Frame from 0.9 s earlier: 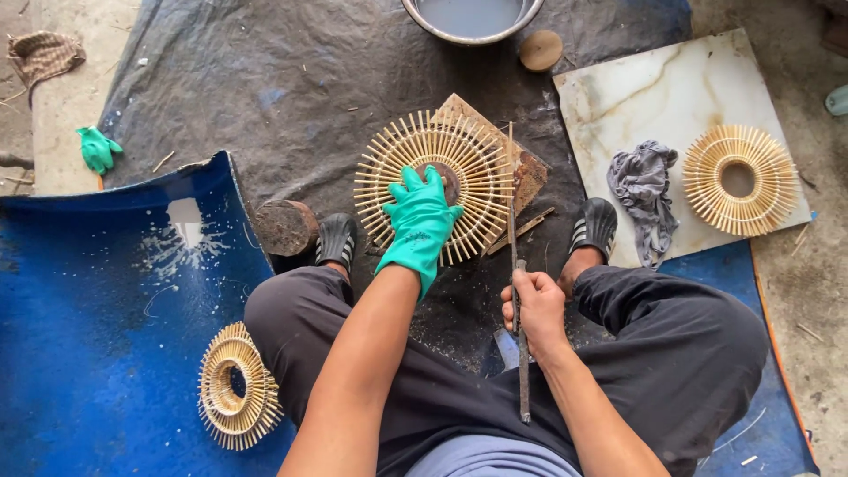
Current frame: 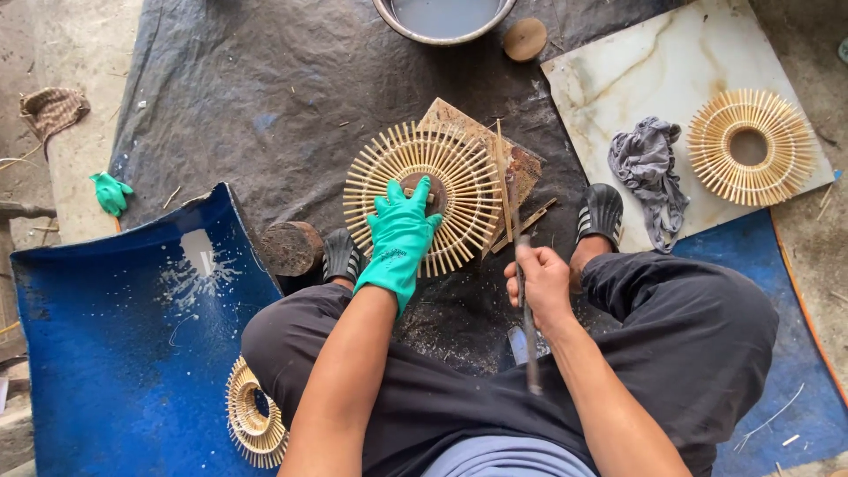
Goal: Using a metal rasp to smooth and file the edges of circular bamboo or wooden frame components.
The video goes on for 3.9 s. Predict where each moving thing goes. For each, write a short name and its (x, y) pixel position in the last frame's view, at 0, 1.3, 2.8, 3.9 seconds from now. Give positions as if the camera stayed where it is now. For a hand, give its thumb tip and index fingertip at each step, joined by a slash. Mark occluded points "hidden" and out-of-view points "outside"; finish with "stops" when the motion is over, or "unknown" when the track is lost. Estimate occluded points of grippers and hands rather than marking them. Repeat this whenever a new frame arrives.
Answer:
left hand: (439, 221)/(426, 180) (426, 226)/(433, 183) (394, 224)/(435, 196) (425, 222)/(418, 184)

